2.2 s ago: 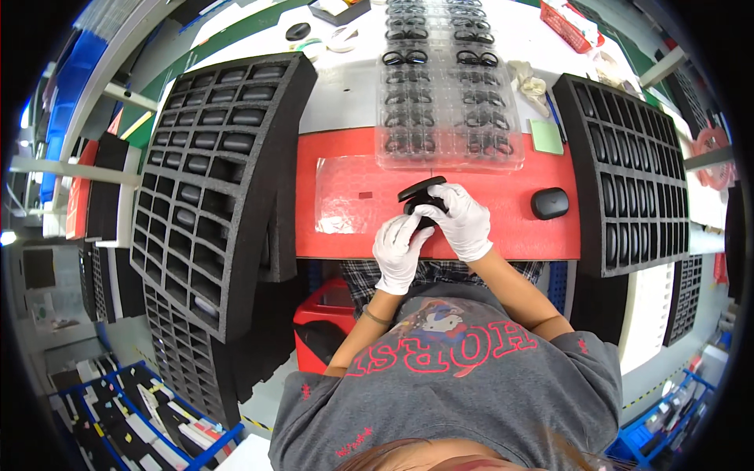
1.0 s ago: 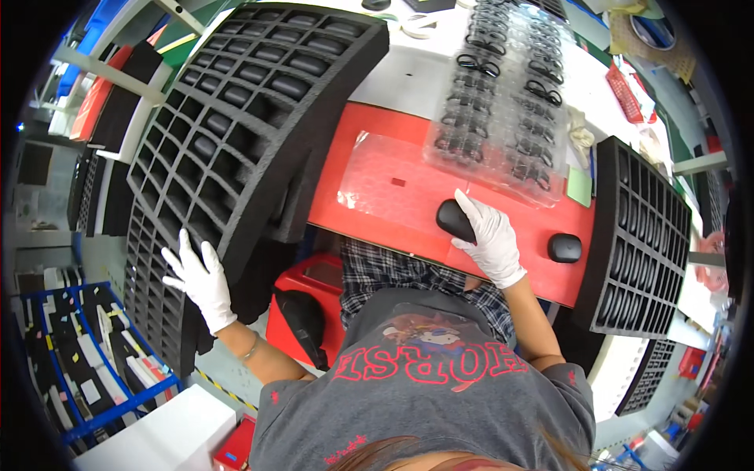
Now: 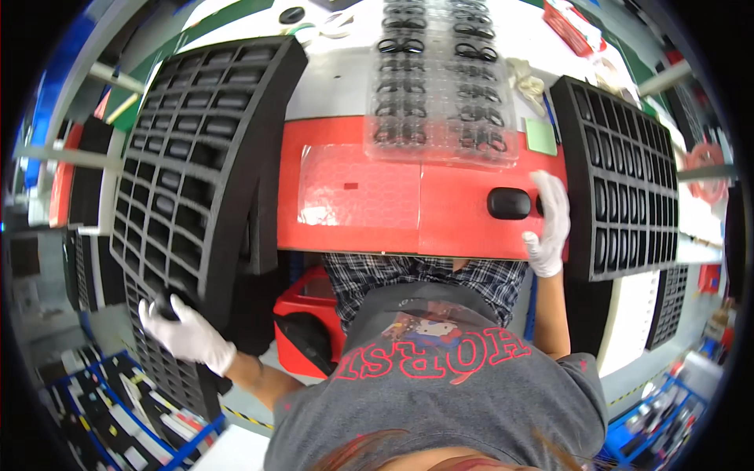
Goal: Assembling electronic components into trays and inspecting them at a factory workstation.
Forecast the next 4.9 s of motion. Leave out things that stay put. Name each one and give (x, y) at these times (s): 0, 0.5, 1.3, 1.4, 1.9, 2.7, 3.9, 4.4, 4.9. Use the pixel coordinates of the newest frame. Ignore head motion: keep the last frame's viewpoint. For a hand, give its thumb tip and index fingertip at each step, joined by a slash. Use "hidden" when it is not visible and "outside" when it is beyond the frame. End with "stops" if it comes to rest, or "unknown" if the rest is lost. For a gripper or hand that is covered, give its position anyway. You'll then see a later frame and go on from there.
black earbud charging case: (509, 203) (509, 203) (509, 203) (509, 203) (509, 203) (500, 203) (530, 225) (521, 230) hidden
black earbud charging case: (541, 204) (541, 204) (541, 204) (541, 204) (541, 204) (541, 204) (516, 190) (511, 191) hidden
black earbud charging case: (166, 306) (369, 256) (435, 206) (437, 204) (434, 200) (445, 203) (614, 129) hidden hidden
pair of black ear-hook earbuds: (476, 52) (476, 52) (471, 52) (471, 50) (438, 203) (447, 209) hidden hidden hidden
left hand: (170, 298)/(144, 302) (356, 258)/(356, 237) (414, 226)/(435, 206) (417, 223)/(436, 202) (409, 222)/(407, 198) (443, 205)/(435, 173) (607, 118)/(613, 117) (571, 112)/(588, 101) (405, 124)/(414, 79)
right hand: (522, 235)/(540, 176) (373, 261)/(362, 237) (471, 61)/(469, 56) (473, 54)/(470, 49) (445, 211)/(431, 199) (501, 209)/(519, 185) (524, 245)/(540, 224) (517, 250)/(532, 226) (595, 175)/(613, 168)

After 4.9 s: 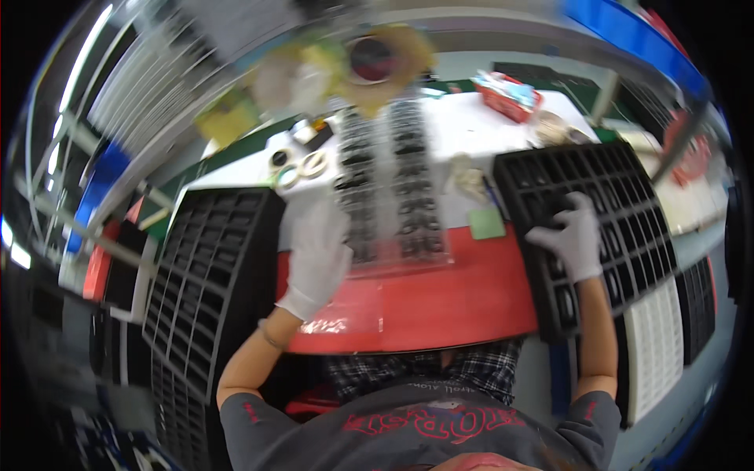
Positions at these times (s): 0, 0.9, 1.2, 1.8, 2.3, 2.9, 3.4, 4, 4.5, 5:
black earbud charging case: hidden hidden hidden (187, 276) (194, 261) (383, 322) (387, 318) (396, 308) (387, 315) (394, 306)
pair of black ear-hook earbuds: (352, 180) (352, 180) (352, 180) (352, 180) (352, 180) (352, 180) (352, 180) (352, 180) (372, 240) (396, 309)
left hand: (345, 248)/(342, 213) (199, 278)/(188, 278) (197, 281)/(182, 278) (196, 272)/(167, 260) (209, 259)/(181, 265) (355, 310)/(393, 316) (398, 324)/(369, 290) (392, 312)/(393, 295) (375, 327)/(355, 316) (398, 324)/(384, 310)
right hand: (537, 237)/(557, 221) (559, 163)/(573, 140) (546, 162)/(564, 142) (388, 342)/(386, 310) (369, 376)/(358, 361) (379, 340)/(383, 289) (397, 328)/(392, 298) (345, 212)/(340, 196) (358, 242)/(349, 237) (400, 318)/(402, 301)

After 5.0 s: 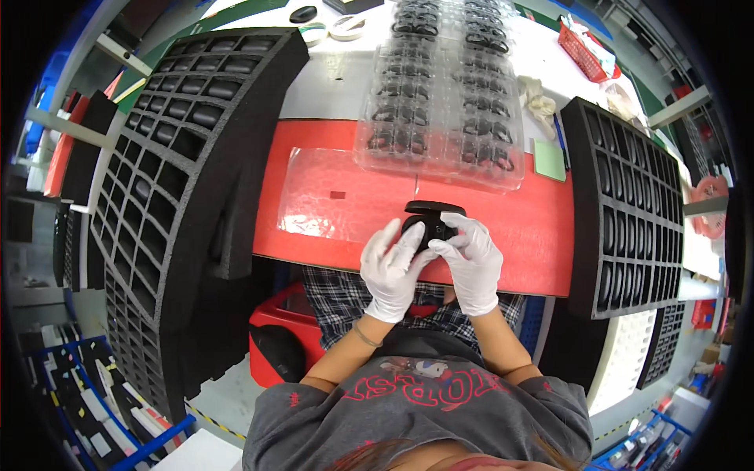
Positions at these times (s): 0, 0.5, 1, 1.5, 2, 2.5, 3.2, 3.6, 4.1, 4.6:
black earbud charging case: (431, 225) (423, 229) (435, 237) (533, 235) (546, 236) stops
black earbud charging case: (141, 188) hidden hidden hidden (133, 183) (412, 239) (440, 228) stops
clear plastic earbud tray: (442, 118) (442, 118) (442, 118) (442, 118) (442, 118) (442, 118) (443, 109) (501, 93) hidden hidden
left hand: (426, 248)/(418, 226) (156, 168)/(143, 163) (157, 168)/(150, 168) (150, 185)/(138, 177) (140, 178)/(121, 168) (401, 242)/(395, 198) (432, 245)/(449, 228) (435, 244)/(448, 232) (432, 246)/(444, 234) (438, 243)/(448, 230)
right hand: (435, 242)/(447, 221) (435, 233)/(429, 214) (431, 259)/(432, 208) (513, 240)/(527, 209) (430, 250)/(427, 234) (409, 252)/(411, 208) (457, 173)/(460, 143) (554, 174)/(562, 157) unknown

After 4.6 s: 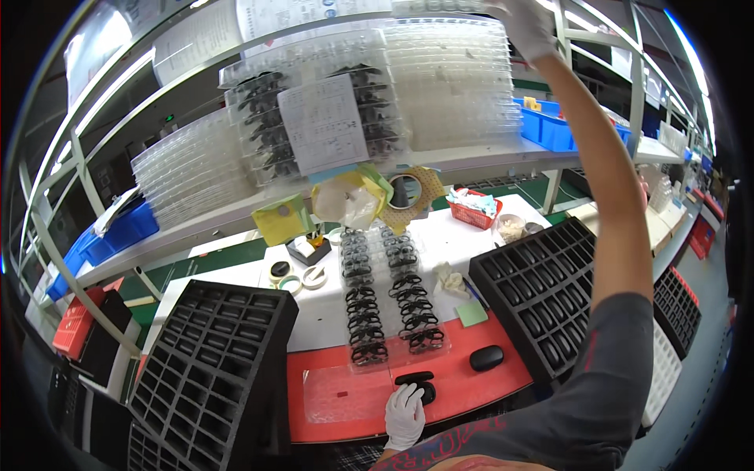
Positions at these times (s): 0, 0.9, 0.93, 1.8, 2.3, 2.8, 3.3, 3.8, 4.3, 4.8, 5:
smartphone: hidden hidden hidden (566, 97) (563, 82) (552, 77) (551, 70) (551, 72) (551, 73) (542, 85) (554, 113)
right hand: (493, 10)/outside (544, 106)/(551, 98) (543, 106)/(551, 98) (547, 109)/(566, 107) (558, 98)/(580, 79) (550, 97)/(574, 62) (547, 94)/(576, 65) (547, 96)/(575, 68) (549, 98)/(576, 69) (542, 109)/(557, 95) (551, 122)/(563, 115)

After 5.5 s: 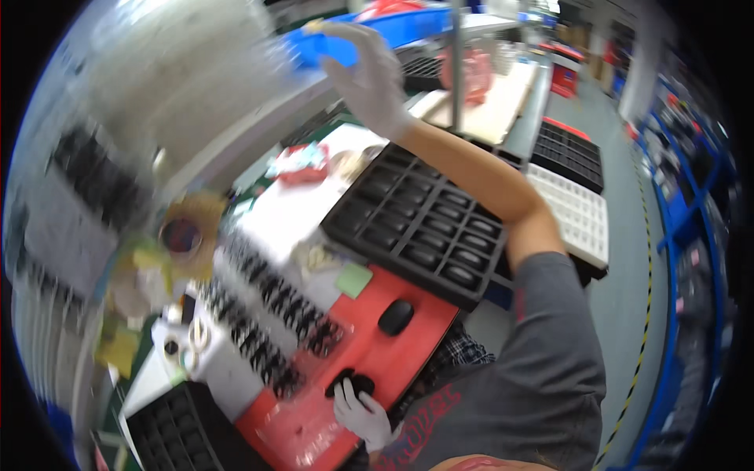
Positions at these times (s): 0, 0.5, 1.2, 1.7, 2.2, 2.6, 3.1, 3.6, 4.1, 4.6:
black earbud charging case: (396, 317) (396, 317) (396, 317) (396, 317) (396, 317) (392, 322) (403, 355) (384, 378) hidden hidden
black earbud charging case: (351, 384) (357, 374) (356, 371) (351, 377) (353, 374) (353, 376) (358, 376) (369, 364) hidden hidden
pair of black ear-hook earbuds: (325, 338) (325, 338) (323, 340) (352, 383) (355, 378) (353, 381) hidden hidden hidden hidden
left hand: (362, 394)/(345, 382) (360, 392)/(350, 383) (377, 379)/(360, 367) (359, 393)/(349, 382) (369, 389)/(349, 381) (363, 395)/(346, 385) (361, 378)/(337, 367) (376, 380)/(349, 361) (339, 415)/(318, 411) (340, 407)/(327, 403)
right hand: (316, 73)/(321, 41) (293, 314)/(281, 311) (334, 328)/(334, 326) (374, 379)/(365, 378) (371, 366)/(364, 353) (389, 317)/(378, 298) (408, 365)/(402, 344) (395, 386)/(382, 364) (363, 182)/(375, 159) (328, 176)/(335, 155)

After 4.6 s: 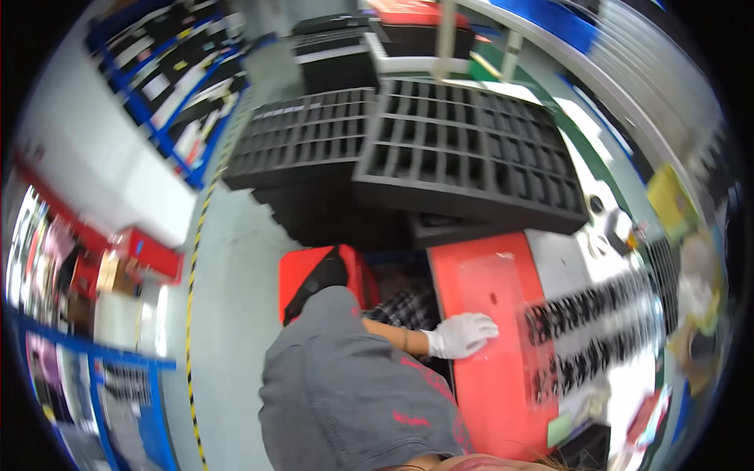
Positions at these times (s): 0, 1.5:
left hand: (484, 342)/(496, 335) (520, 182)/(511, 173)
right hand: (636, 448)/(639, 456) (598, 454)/(613, 458)

